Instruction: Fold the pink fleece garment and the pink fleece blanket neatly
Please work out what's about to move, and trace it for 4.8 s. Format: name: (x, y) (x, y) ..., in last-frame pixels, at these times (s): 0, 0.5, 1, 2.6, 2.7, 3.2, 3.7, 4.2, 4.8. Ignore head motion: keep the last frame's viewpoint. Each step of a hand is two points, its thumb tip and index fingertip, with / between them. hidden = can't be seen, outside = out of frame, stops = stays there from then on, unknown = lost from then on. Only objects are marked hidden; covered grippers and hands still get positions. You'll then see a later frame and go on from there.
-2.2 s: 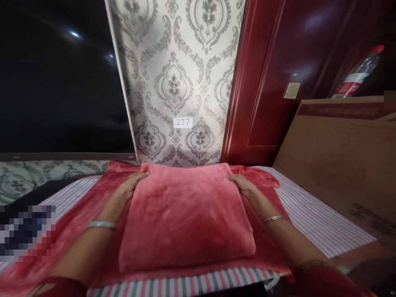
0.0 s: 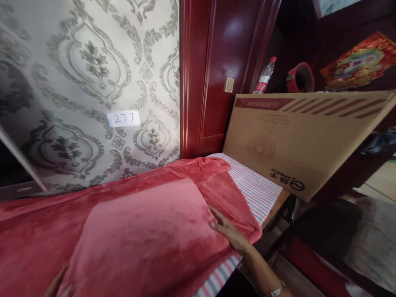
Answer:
folded pink fleece garment: (145, 239) (140, 257) (147, 295) (154, 290) (153, 287) (146, 273) (301, 250) outside outside
right hand: (212, 223)/(206, 205) (215, 235)/(209, 201) outside/(214, 248) (194, 224)/(200, 227) (193, 220)/(195, 228) (192, 225)/(185, 198) outside unknown

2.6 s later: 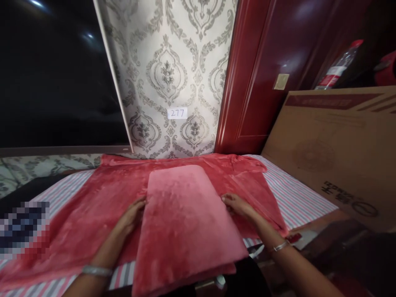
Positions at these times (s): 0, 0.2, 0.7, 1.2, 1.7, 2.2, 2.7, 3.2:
folded pink fleece garment: (184, 223) (184, 221) (183, 206) (302, 211) hidden hidden hidden hidden
right hand: (218, 195)/(223, 200) (218, 193)/(219, 201) (217, 189)/(215, 175) outside unknown

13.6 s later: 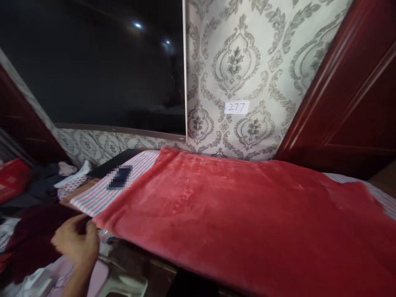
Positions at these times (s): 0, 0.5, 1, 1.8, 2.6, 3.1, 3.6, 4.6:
large coral-pink fleece blanket: (229, 219) (226, 213) (227, 211) (223, 211) (228, 202) (217, 208) stops
left hand: (92, 219)/(91, 214) (142, 169)/(142, 169) (151, 174)/(150, 177) (155, 161)/(157, 159) (158, 150)/(158, 148) (167, 151)/(163, 151) (203, 169)/(202, 163) (210, 180)/(207, 171)

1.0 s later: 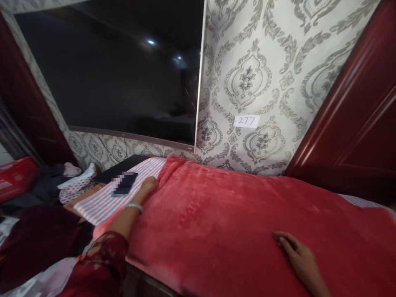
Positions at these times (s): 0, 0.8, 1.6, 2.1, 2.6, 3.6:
large coral-pink fleece blanket: (235, 229) (230, 228) (236, 219) (223, 224) stops
left hand: (158, 182)/(156, 185) (163, 169)/(164, 167) (165, 157)/(165, 156) (174, 159)/(170, 159) (211, 181)/(209, 174) (218, 193)/(215, 183)

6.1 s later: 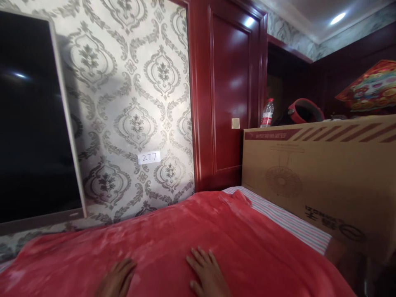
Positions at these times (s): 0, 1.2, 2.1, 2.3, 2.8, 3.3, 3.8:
large coral-pink fleece blanket: (164, 252) (164, 252) (164, 252) (164, 252) (182, 267) stops
left hand: (128, 274)/(136, 266) (133, 272)/(137, 264) (185, 244)/(184, 235) (188, 245)/(186, 235) stops
right hand: (192, 287)/(186, 260) (212, 255)/(207, 237) (213, 253)/(208, 236) (220, 240)/(215, 228) (271, 222)/(272, 217) (257, 232)/(256, 235) (255, 223)/(257, 224)

